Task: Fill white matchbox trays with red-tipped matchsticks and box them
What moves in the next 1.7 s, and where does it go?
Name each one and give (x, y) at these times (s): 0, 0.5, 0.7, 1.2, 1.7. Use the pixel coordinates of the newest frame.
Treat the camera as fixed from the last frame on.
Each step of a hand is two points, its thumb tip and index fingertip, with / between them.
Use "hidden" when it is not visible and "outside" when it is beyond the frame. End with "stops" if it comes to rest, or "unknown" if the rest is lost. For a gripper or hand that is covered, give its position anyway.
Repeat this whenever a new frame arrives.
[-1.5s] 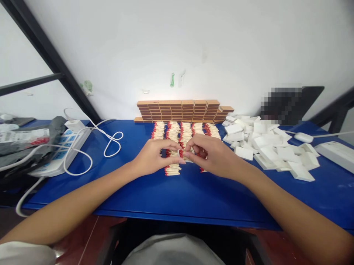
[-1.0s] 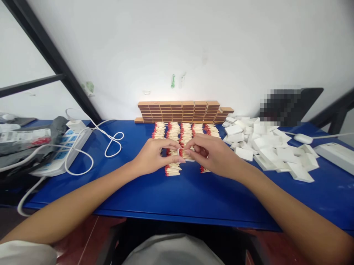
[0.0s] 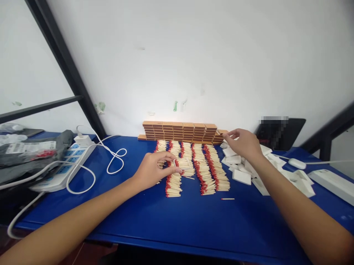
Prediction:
white matchbox tray with matches: (182, 164) (179, 160) (179, 156) (180, 156) (181, 159)
orange-brown matchbox sleeve: (222, 132) (225, 129) (211, 136) (192, 154) (191, 157)
left hand: (182, 170)/(176, 161) (179, 166)/(173, 158) (179, 164)/(172, 155) (179, 165)/(173, 154) (179, 167)/(175, 157)
right hand: (223, 135)/(226, 138) (223, 129)/(228, 130) (215, 135)/(214, 133) (195, 157)/(190, 150) (195, 157)/(191, 150)

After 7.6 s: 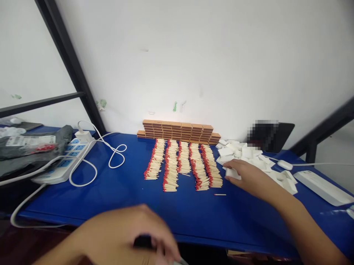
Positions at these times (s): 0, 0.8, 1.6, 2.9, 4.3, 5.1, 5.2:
white matchbox tray: (233, 174) (177, 160) (175, 155) (177, 160) (180, 161) stops
left hand: outside (175, 164)/(177, 156) (175, 161)/(175, 151) (177, 166)/(178, 155) (180, 168)/(180, 157) (181, 173)/(182, 159) (179, 169)/(180, 158)
right hand: (227, 175)/(223, 167) (184, 166)/(187, 159) (173, 193)/(176, 197) (186, 176)/(189, 178) (174, 196)/(177, 199) (184, 171)/(185, 173) (181, 178)/(182, 180)

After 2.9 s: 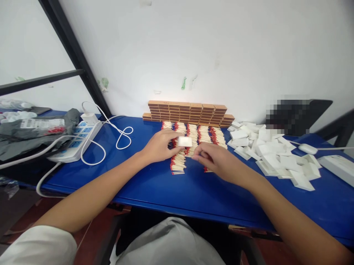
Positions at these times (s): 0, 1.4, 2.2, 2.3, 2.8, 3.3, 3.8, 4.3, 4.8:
white matchbox tray: (185, 141) (188, 143) (189, 146) (188, 144) (188, 145) (188, 146) (192, 150) (189, 145) (188, 143)
left hand: (184, 148)/(186, 137) (187, 150)/(188, 139) (189, 154)/(190, 141) (187, 151)/(188, 139) (187, 152)/(187, 140) (186, 152)/(189, 141) (191, 160)/(192, 144) (188, 152)/(188, 140) (188, 151)/(186, 138)
right hand: (194, 157)/(197, 160) (182, 176)/(184, 179) (192, 152)/(193, 155) (189, 159)/(189, 161) (182, 170)/(183, 174) (189, 162)/(191, 164) (196, 151)/(198, 154) (193, 155)/(192, 156) (182, 171)/(183, 173)

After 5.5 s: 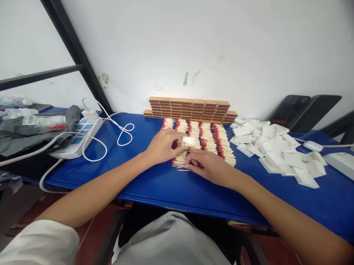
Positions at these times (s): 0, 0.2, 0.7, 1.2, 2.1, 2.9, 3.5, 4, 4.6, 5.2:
left hand: (188, 148)/(187, 137) (188, 148)/(187, 137) (190, 150)/(188, 137) (190, 153)/(191, 139) (188, 149)/(188, 138) (185, 148)/(189, 138) (190, 153)/(191, 139) (193, 155)/(194, 140) (192, 152)/(191, 139) (187, 144)/(186, 134)
right hand: (187, 165)/(188, 168) (187, 166)/(188, 169) (187, 181)/(192, 180) (196, 152)/(199, 154) (188, 166)/(186, 168) (182, 166)/(182, 169) (197, 147)/(199, 148) (200, 146)/(203, 148) (196, 146)/(198, 149) (186, 161)/(187, 162)

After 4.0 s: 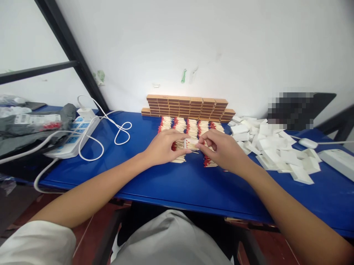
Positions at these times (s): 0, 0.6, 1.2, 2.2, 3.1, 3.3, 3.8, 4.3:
white matchbox tray: (191, 144) (190, 142) (186, 137) (190, 144) (191, 145) (189, 141) (187, 136) (186, 137)
left hand: (191, 153)/(192, 138) (190, 150)/(189, 137) (185, 143)/(184, 132) (189, 152)/(189, 139) (191, 155)/(192, 140) (189, 148)/(187, 135) (187, 143)/(184, 131) (187, 142)/(184, 132)
right hand: (198, 145)/(201, 146) (194, 144)/(196, 147) (184, 159)/(185, 161) (196, 146)/(199, 148) (197, 145)/(196, 147) (198, 144)/(197, 145) (196, 153)/(196, 155) (185, 168)/(186, 169)

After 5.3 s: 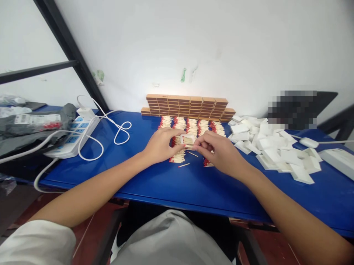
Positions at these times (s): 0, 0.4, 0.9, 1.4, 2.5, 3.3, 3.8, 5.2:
left hand: (188, 146)/(186, 134) (190, 151)/(190, 136) (185, 142)/(184, 129) (186, 143)/(184, 130) (189, 147)/(187, 135) (191, 152)/(191, 138) (186, 141)/(184, 129) (192, 153)/(193, 139)
right hand: (195, 147)/(195, 149) (196, 145)/(197, 147) (189, 165)/(192, 167) (184, 163)/(183, 166) (200, 142)/(201, 145) (195, 145)/(199, 148) (183, 163)/(183, 165) (197, 143)/(198, 144)

